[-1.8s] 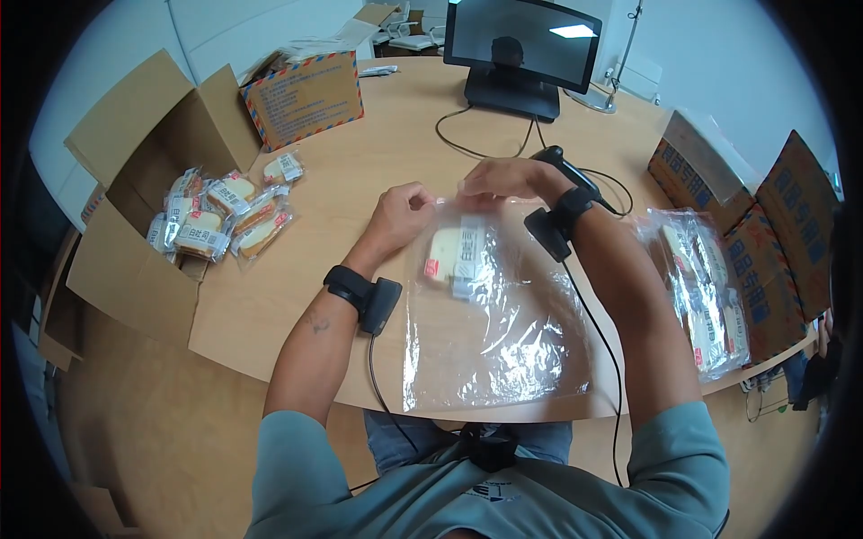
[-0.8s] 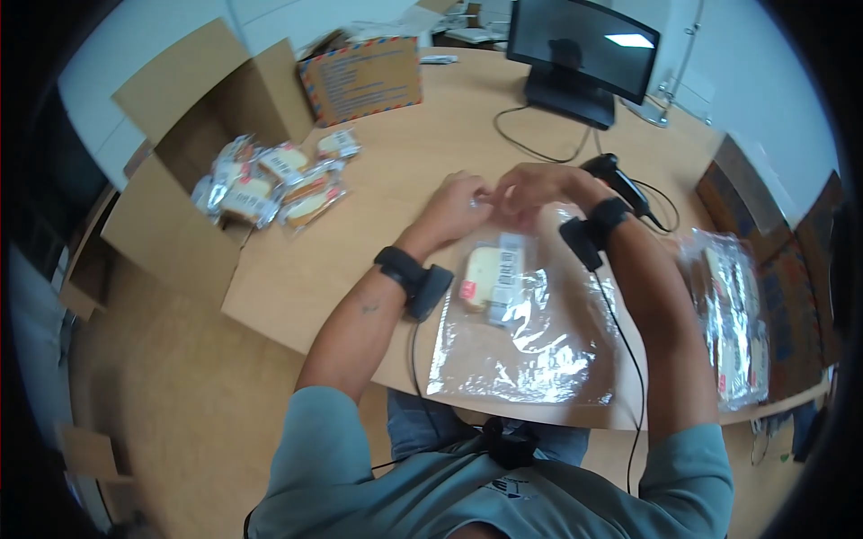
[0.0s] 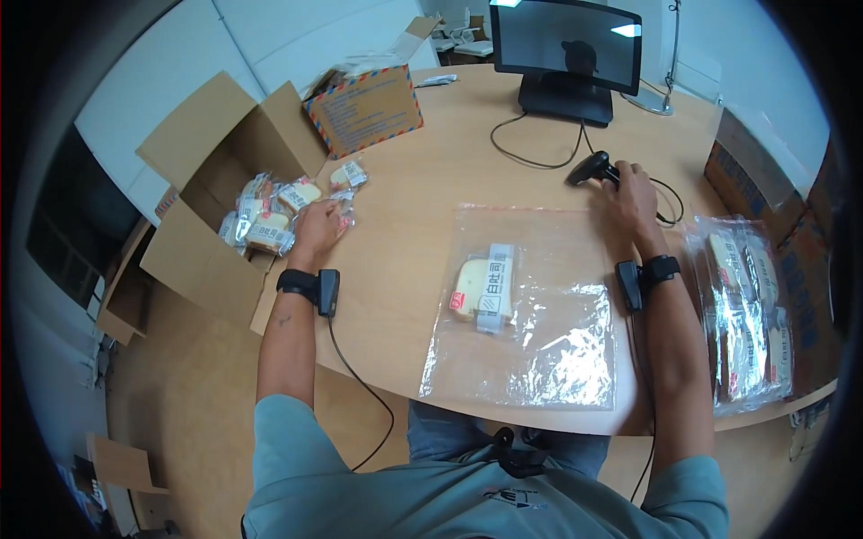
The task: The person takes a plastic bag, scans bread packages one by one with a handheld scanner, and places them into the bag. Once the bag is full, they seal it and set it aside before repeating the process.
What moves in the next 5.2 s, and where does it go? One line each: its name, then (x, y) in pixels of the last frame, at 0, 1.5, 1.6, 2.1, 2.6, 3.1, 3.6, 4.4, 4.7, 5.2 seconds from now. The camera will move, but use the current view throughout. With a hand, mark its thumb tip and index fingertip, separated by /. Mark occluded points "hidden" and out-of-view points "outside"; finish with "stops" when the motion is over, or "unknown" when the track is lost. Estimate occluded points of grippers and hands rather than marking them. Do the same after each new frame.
wrapped bread slice: (336, 208) (501, 183) (501, 182) (496, 173) (485, 164) (526, 167) (551, 157) (555, 220) (560, 242) (560, 248)
black handheld barcode scanner: (601, 171) (541, 157) (539, 162) (543, 156) (599, 165) stops
left hand: (339, 217)/(336, 214) (483, 165)/(498, 158) (484, 164)/(501, 159) (480, 159)/(504, 157) (462, 151)/(496, 142) (537, 202)/(524, 139) (516, 213)/(515, 205) (513, 204)/(519, 198) (514, 207)/(520, 202) (515, 208)/(511, 212)
right hand: (611, 180)/(621, 166) (552, 174)/(570, 154) (550, 180)/(567, 159) (555, 181)/(567, 158) (619, 186)/(620, 170) (542, 160)/(540, 154) (579, 155)/(574, 149) (571, 186)/(565, 187) (581, 201)/(581, 201) (565, 214)/(558, 215)

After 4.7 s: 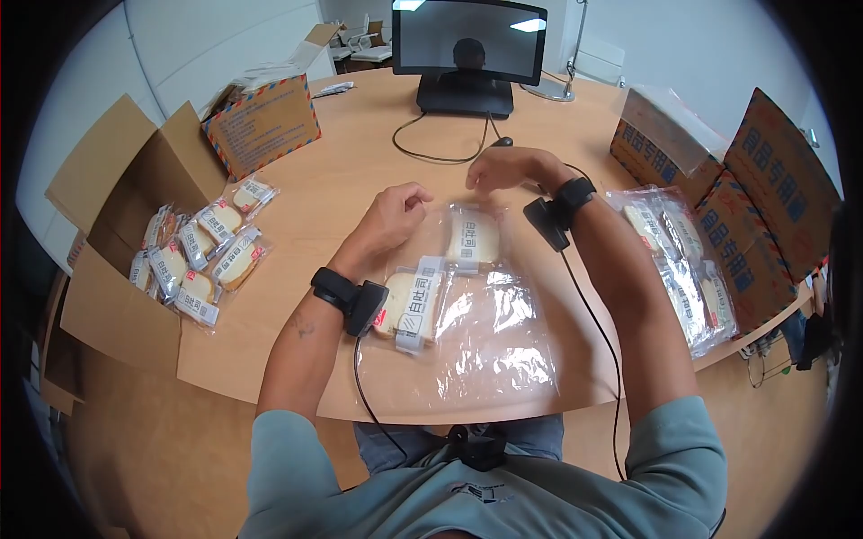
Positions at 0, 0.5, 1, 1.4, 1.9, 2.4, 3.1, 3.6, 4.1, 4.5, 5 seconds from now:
clear zip bag: (461, 310) (458, 309) (460, 312) (454, 314) (452, 316) (440, 315) (445, 309) stops
wrapped bread slice: (472, 236) (473, 242) (485, 241) (455, 246) (480, 269) (482, 291) stops
wrapped bread slice: (239, 259) (239, 259) (239, 259) (239, 259) (239, 259) (239, 259) (241, 249) (290, 212) (397, 180) stops
black handheld barcode scanner: (504, 143) (504, 143) (504, 143) (504, 143) (504, 143) (504, 143) (504, 157) (508, 156) (495, 140) (455, 158) (464, 152)
left hand: (420, 207)/(426, 201) (422, 208)/(418, 213) (425, 232)/(418, 234) (427, 222)/(417, 229) (421, 222)/(414, 230) (420, 224)/(411, 227) (268, 259)/(254, 243) (309, 201)/(311, 184) (383, 176)/(400, 162) (384, 163)/(414, 156) (375, 156)/(407, 151)
right hand: (488, 192)/(488, 193) (474, 207)/(466, 210) (477, 200)/(460, 205) (452, 207)/(445, 213) (467, 214)/(473, 227) (482, 225)/(477, 226) (521, 162)/(527, 149) (509, 173)/(520, 158) (491, 164)/(511, 153) (454, 186)/(472, 164) (465, 175)/(478, 159)

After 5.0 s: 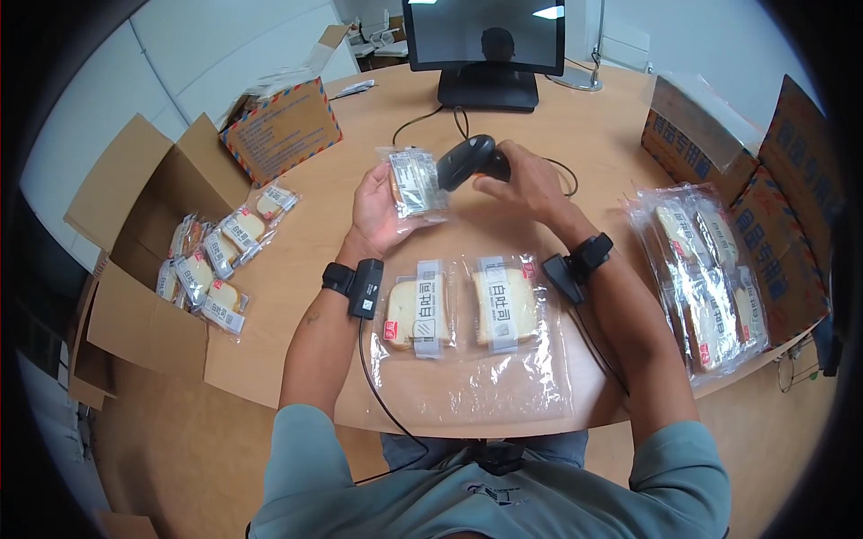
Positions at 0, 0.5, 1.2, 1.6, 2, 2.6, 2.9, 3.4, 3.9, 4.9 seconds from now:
wrapped bread slice: (415, 185) (400, 177) (447, 169) (434, 166) (440, 195) (428, 233) (424, 245) (414, 268) stops
wrapped bread slice: (224, 305) (224, 305) (224, 305) (224, 305) (224, 305) (224, 305) (224, 305) (224, 305) (224, 305) (266, 298)
black handheld barcode scanner: (475, 160) (514, 159) (485, 172) (453, 187) (453, 187) (453, 187) (453, 187) (453, 187) (453, 187) (511, 177)
left hand: (391, 162)/(424, 155) (387, 170)/(406, 151) (414, 198)/(405, 157) (406, 233)/(403, 220) (405, 229)/(403, 228) (404, 222)/(401, 224) (402, 222)/(401, 225) (403, 222)/(402, 226) (405, 222)/(409, 221) (291, 301)/(273, 276)
right hand: (486, 179)/(500, 160) (529, 172)/(538, 158) (479, 151)/(474, 149) (469, 143)/(463, 140) (465, 167)/(460, 168) (441, 199)/(439, 201) (440, 205)/(439, 213) (417, 200)/(418, 213) (432, 222)/(430, 212) (529, 169)/(530, 157)

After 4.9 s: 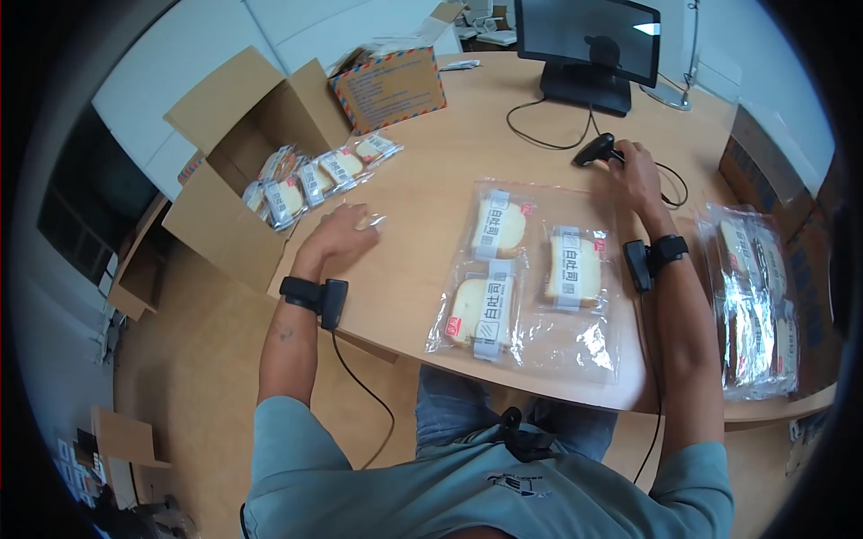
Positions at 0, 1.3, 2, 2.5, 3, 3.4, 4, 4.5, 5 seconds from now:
wrapped bread slice: (353, 226) (530, 138) (554, 150) (533, 118) (567, 124) (581, 126) (568, 167) (575, 189) (574, 221)
black handheld barcode scanner: (601, 151) (619, 131) (608, 132) (616, 151) (620, 152) stops
left hand: (378, 232)/(364, 209) (505, 133)/(526, 133) (536, 152)/(544, 152) (524, 142)/(527, 124) (541, 159)/(549, 118) (537, 172)/(534, 156) (534, 183)/(531, 187) stops
right hand: (615, 161)/(618, 151) (610, 158)/(633, 143) (596, 155)/(614, 144) (620, 170)/(631, 155) (600, 99)/(583, 122) (609, 117)/(605, 114) (589, 145)/(582, 145) (586, 164)/(578, 166) (584, 187)/(581, 194)

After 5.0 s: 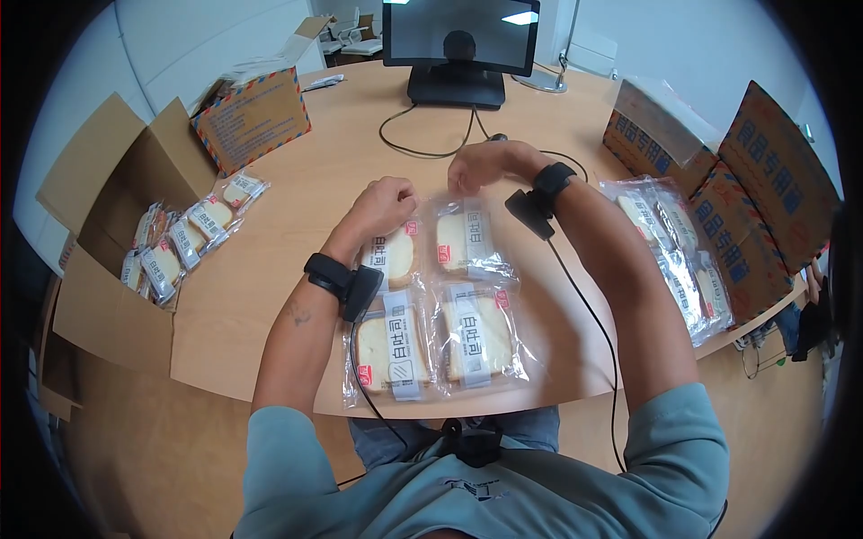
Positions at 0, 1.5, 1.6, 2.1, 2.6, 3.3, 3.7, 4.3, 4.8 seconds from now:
clear zip bag: (440, 296) (435, 298) (435, 297) (433, 296) (431, 288) (435, 284) (430, 254) (424, 182) (437, 148)
wrapped bread slice: (465, 236) (693, 217) stops
left hand: (414, 200)/(408, 203) (388, 205)/(379, 202) (378, 213)/(369, 206) (366, 212)/(343, 233) (364, 207)/(361, 207) (368, 199)/(373, 192) (345, 149)/(347, 146) (299, 96)/(301, 84) (263, 30)/(266, 21)
right hand: (468, 192)/(465, 199) (444, 225)/(447, 214) (448, 223)/(453, 214) (491, 200)/(511, 220) (497, 192)/(495, 203) (481, 201)/(483, 203) (506, 151)/(505, 150) (527, 86)/(523, 87) (544, 10)/(544, 18)

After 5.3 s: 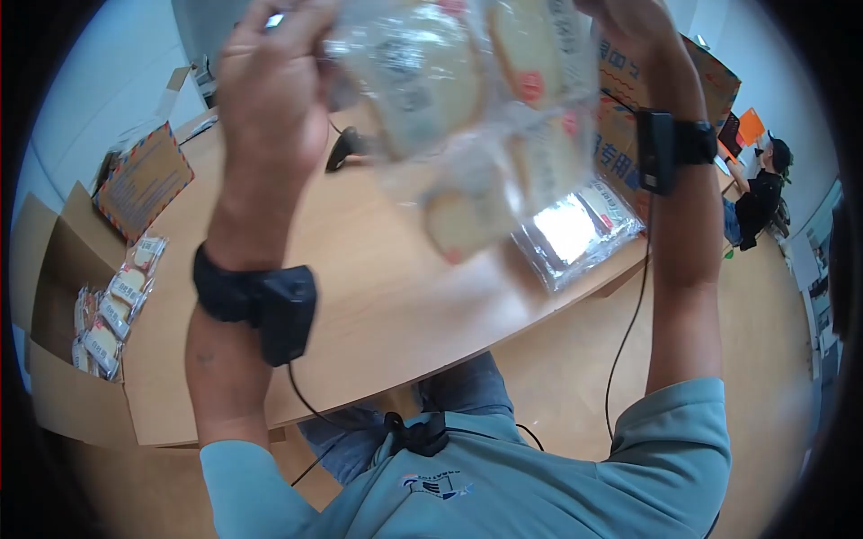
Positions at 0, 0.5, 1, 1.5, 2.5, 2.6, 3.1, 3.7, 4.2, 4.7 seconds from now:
clear zip bag: (479, 115) (554, 190) (538, 201) stops
clear zip bag: hidden hidden hidden hidden (510, 47) (509, 46) (507, 25) (264, 70) (280, 286) (297, 282)
left hand: outside (483, 109)/(485, 108) (461, 125)/(456, 130) (480, 146)/(471, 137) (252, 189)/(256, 188) (241, 202)/(244, 199) (248, 199)/(254, 195) (179, 189)/(206, 188) (175, 247)/(182, 250) (289, 274)/(281, 235)
right hand: outside (570, 93)/(572, 96) (538, 111)/(541, 114) (545, 118)/(544, 120) (540, 49)/(545, 54) (539, 50)/(544, 55) (542, 19)/(546, 26) (343, 17)/(348, 20) (351, 250)/(353, 252) (354, 290)/(348, 286)

